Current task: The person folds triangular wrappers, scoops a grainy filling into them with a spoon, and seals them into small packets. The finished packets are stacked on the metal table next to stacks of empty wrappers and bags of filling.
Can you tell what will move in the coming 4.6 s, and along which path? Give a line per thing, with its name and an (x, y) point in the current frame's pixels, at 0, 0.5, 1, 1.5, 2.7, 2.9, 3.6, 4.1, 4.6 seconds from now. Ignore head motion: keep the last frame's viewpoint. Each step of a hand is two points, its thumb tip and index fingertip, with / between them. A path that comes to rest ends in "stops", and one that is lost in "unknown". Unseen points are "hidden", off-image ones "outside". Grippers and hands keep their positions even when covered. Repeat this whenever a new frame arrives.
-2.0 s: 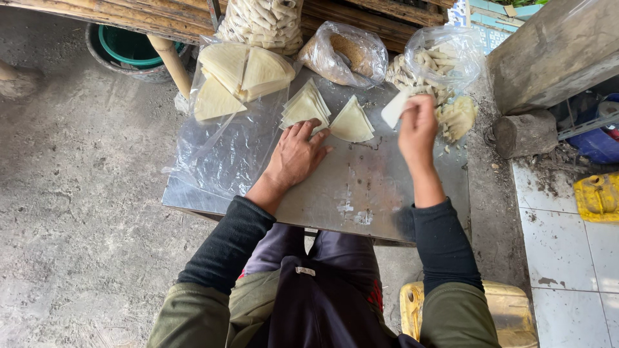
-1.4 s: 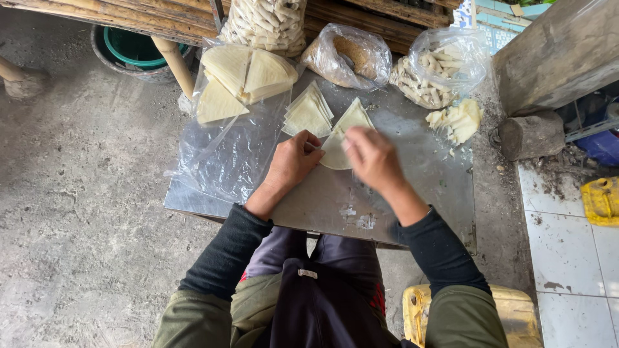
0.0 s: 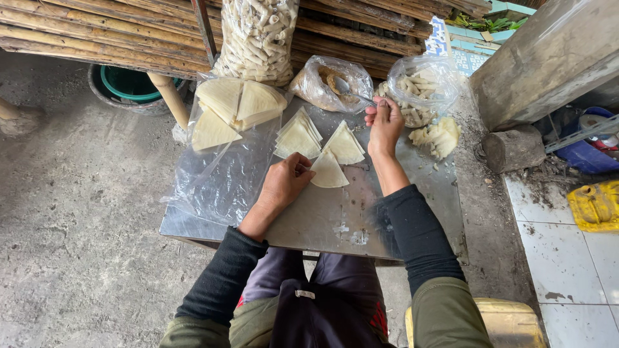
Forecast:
metal spoon: (356, 95) (363, 110) (357, 172) (355, 173) (347, 100) stops
left hand: (312, 173)/(305, 164) (310, 169)/(305, 163) (311, 169)/(307, 163) (310, 169)/(308, 164) (315, 168)/(314, 158) (315, 172)/(314, 160) (318, 172)/(317, 161) (320, 175)/(319, 162) (324, 177)/(324, 163)
right hand: (382, 101)/(374, 98) (396, 118)/(389, 114) (394, 173)/(387, 170) (390, 182)/(382, 177) (356, 189)/(355, 176) (347, 184)/(346, 179) (348, 181)/(351, 178) (349, 180)/(351, 177) (353, 170)/(348, 168)

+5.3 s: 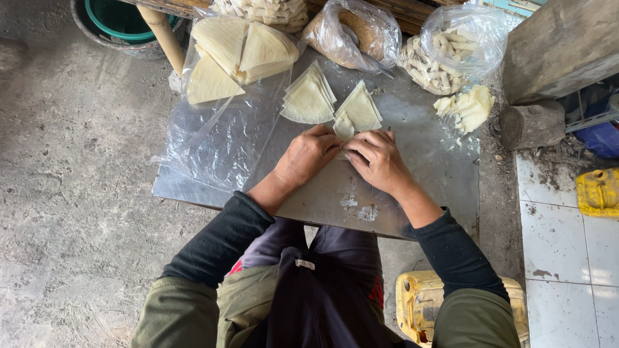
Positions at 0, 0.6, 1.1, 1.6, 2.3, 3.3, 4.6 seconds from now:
left hand: (338, 150)/(338, 142) (337, 165)/(340, 146) (336, 162)/(339, 150) (339, 146)/(333, 137) (333, 146)/(331, 137) (333, 138)/(331, 133) (332, 136)/(329, 120)
right hand: (347, 156)/(347, 147) (350, 158)/(347, 148) (351, 150)/(349, 145) (347, 152)/(349, 145) (343, 151)/(347, 147) (348, 143)/(350, 139) (350, 128)/(350, 122)

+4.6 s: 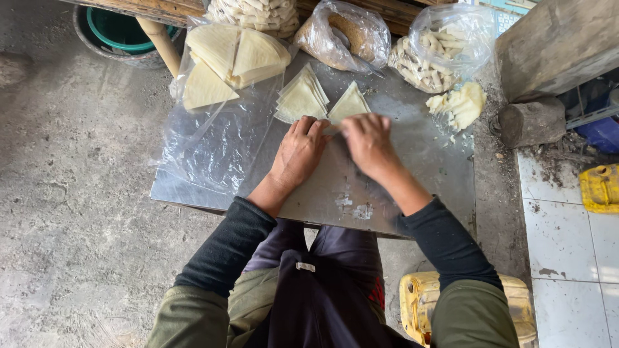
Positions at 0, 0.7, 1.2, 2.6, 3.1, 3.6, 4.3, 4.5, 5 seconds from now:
metal spoon: (360, 58) (360, 58) (360, 58) (360, 58) (360, 55) (372, 46) (376, 145) (368, 149) (381, 131)
triangular pastry wrapper: (350, 102) (350, 102) (349, 107) (338, 142) stops
left hand: (327, 137)/(325, 122) (329, 142)/(329, 127) (335, 144)/(334, 119) (318, 143)/(315, 139) stops
right hand: (346, 129)/(345, 123) (348, 132)/(348, 124) (362, 110)/(366, 109) (370, 78)/(385, 60) (367, 60)/(370, 53) (402, 58)/(395, 53) (414, 154)/(412, 149) (405, 162)/(404, 156) (424, 139)/(420, 135)

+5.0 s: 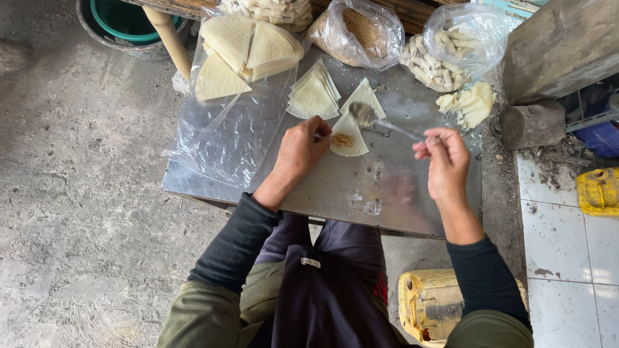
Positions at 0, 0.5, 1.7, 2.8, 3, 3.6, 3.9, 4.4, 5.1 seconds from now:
metal spoon: (392, 127) (374, 58) stops
left hand: (327, 137)/(325, 130) (335, 136)/(334, 125) (339, 142)/(338, 131) (340, 142)/(341, 130) (340, 143)/(341, 130) (342, 147)/(343, 140) (341, 149)/(346, 138) (341, 148)/(344, 139) (337, 151)/(336, 146)
right hand: (431, 137)/(428, 133) (402, 66)/(420, 49) (374, 138)/(367, 135) (363, 147)/(358, 141) (358, 146)/(356, 136) (351, 160)/(351, 147) (350, 154)/(352, 143) (354, 150)/(355, 144) (345, 154)/(348, 150)

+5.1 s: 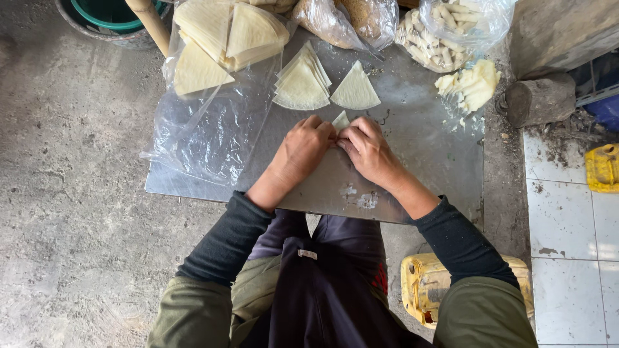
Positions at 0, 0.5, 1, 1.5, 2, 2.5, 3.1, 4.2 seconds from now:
triangular pastry wrapper: (339, 129) (338, 128) (339, 125) (337, 123) (336, 128) (340, 121) (344, 112) hidden
left hand: (330, 140)/(330, 135) (330, 138)/(327, 129) (335, 129)/(329, 122) (333, 122)/(329, 117) (333, 130)/(332, 125) (334, 131)/(330, 124) (336, 121)/(331, 106) (327, 120)/(328, 109)
right hand: (339, 143)/(342, 138) (339, 141)/(341, 137) (340, 135)/(344, 131) (343, 131)/(345, 125) (344, 134)/(346, 129) (336, 142)/(338, 109) (354, 113)/(359, 106) (358, 102)/(357, 100)

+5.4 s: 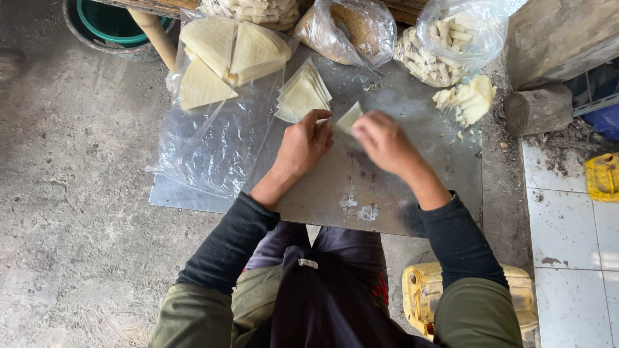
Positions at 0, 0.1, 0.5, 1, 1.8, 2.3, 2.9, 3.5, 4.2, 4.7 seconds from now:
metal spoon: (362, 56) (362, 56) (362, 56) (361, 47) (372, 42) (376, 46) (391, 73) (382, 145) (392, 131) (375, 51)
triangular pastry wrapper: (350, 121) (345, 127) (346, 138) stops
left hand: (328, 127)/(328, 117) (328, 126)/(327, 119) (324, 142)/(321, 136) (329, 148)/(324, 140) (325, 142)/(325, 129) stops
right hand: (353, 130)/(358, 131) (347, 142)/(350, 139) (394, 71)/(406, 60) (359, 61)/(381, 41) (385, 50)/(381, 40) (401, 52)/(393, 45) (429, 84)/(422, 79) (418, 155)/(409, 149) (435, 138)/(426, 133) (399, 52)/(391, 47)

